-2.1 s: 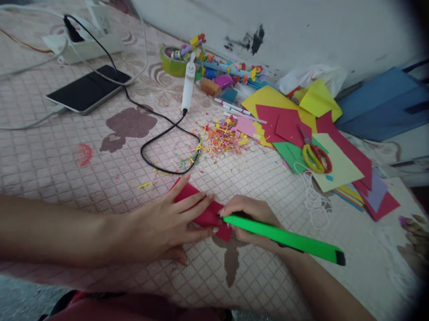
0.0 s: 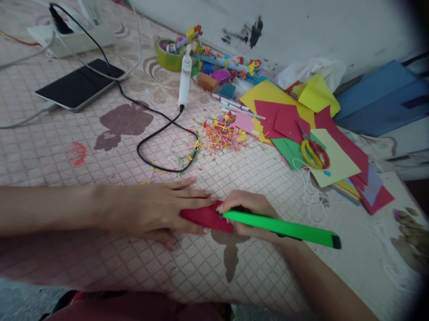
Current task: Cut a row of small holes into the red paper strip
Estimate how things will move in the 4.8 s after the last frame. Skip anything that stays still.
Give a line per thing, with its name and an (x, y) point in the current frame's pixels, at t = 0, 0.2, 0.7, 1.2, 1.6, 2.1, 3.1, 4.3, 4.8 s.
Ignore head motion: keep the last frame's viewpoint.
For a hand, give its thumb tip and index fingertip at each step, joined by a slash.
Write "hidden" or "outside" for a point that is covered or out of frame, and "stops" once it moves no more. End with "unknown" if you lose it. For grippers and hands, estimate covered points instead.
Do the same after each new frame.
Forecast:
left hand: (174, 245)/(207, 235) (177, 257)/(209, 233) (184, 213)/(191, 215) (191, 240)/(212, 231) (191, 239)/(213, 231) (190, 242)/(212, 231) (184, 219)/(213, 230) (189, 235)/(217, 230) (188, 237)/(217, 231)

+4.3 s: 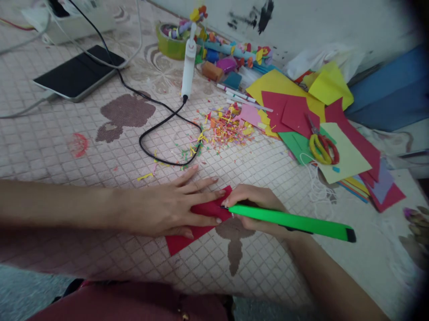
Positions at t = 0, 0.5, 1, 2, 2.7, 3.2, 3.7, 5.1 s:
red paper strip: (198, 214) (199, 215) (196, 226) (197, 229) (200, 230) (201, 231) (205, 229) (211, 230)
left hand: (193, 228)/(221, 224) (192, 231)/(221, 225) (193, 230)/(221, 222) (194, 236)/(221, 222) (194, 239)/(220, 225) (193, 241)/(219, 223) stops

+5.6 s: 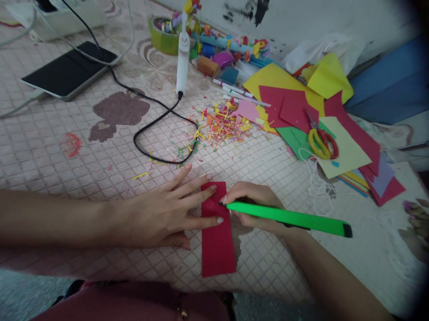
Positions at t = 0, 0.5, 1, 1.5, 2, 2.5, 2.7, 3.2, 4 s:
red paper strip: (217, 228) (218, 228) (221, 227) (225, 226) (227, 226) (227, 227) (228, 225) (230, 221) (228, 220)
left hand: (191, 243)/(218, 221) (192, 245)/(216, 219) (190, 244)/(216, 219) (190, 247)/(219, 224) (192, 249)/(218, 224) (187, 250)/(216, 218) (191, 250)/(217, 217) (192, 252)/(218, 219) (193, 254)/(219, 218)

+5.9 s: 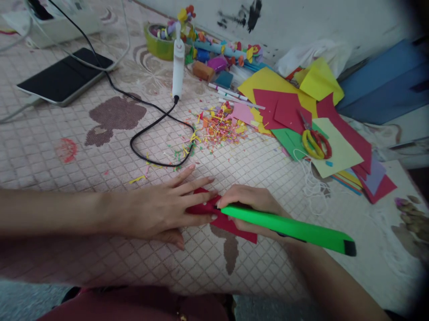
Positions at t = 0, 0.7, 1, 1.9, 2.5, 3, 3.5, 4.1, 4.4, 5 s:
red paper strip: (225, 218) (226, 216) (225, 215) (224, 212) (222, 206) (220, 205) (220, 202) stops
green utility knife: (286, 227) (283, 217) (282, 214) (285, 220) (286, 223) (284, 223) (285, 224) (284, 221) (285, 222) (285, 226)
left hand: (185, 242)/(212, 220) (186, 251)/(217, 219) (183, 244)/(214, 221) (182, 234)/(214, 220) (187, 240)/(217, 220) (181, 237)/(215, 219) (188, 254)/(218, 218) (186, 253)/(218, 221) (191, 255)/(217, 223) (192, 255)/(217, 226)

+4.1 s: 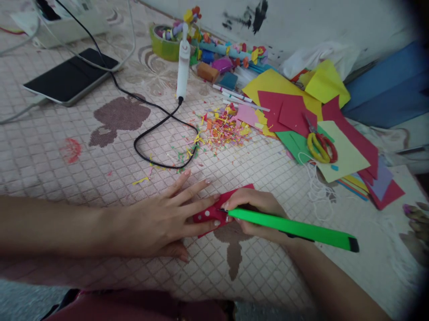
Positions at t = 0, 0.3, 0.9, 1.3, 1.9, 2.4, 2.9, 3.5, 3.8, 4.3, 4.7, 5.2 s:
red paper strip: (222, 207) (221, 206) (221, 204) (221, 205) (221, 205) (222, 204) (222, 203) (221, 203) (221, 202) (221, 201) (220, 200) (218, 199)
green utility knife: (291, 227) (292, 228) (292, 233) (291, 226) (292, 228) (292, 228) (294, 232) (293, 230) (294, 233) (295, 233) (296, 236) (297, 237)

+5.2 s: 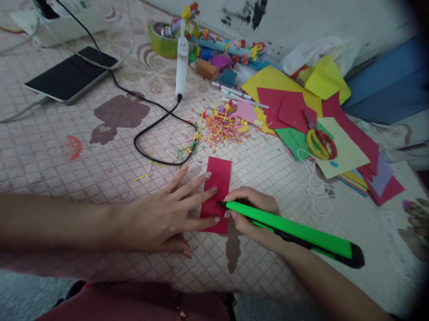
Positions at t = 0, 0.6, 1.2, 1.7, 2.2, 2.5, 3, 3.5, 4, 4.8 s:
green utility knife: (293, 230) (293, 230) (292, 229) (292, 208) (291, 209) (290, 205) (300, 192) (303, 192) (303, 189) (307, 184)
left hand: (190, 248)/(219, 222) (188, 246)/(217, 221) (190, 257)/(218, 225) (194, 252)/(218, 225) (220, 217)/(214, 205) (217, 198)/(214, 203) (214, 139)/(220, 142) (223, 197)/(222, 183) (211, 166)/(216, 167) (194, 150)/(197, 156)
right hand: (236, 208)/(226, 205) (236, 208)/(227, 206) (233, 208)/(226, 204) (236, 199)/(235, 193) (236, 194)/(236, 190) (240, 191)/(240, 186) (255, 181)/(256, 175) (259, 179)/(260, 172) (262, 178)/(261, 172) (265, 170)/(266, 166)

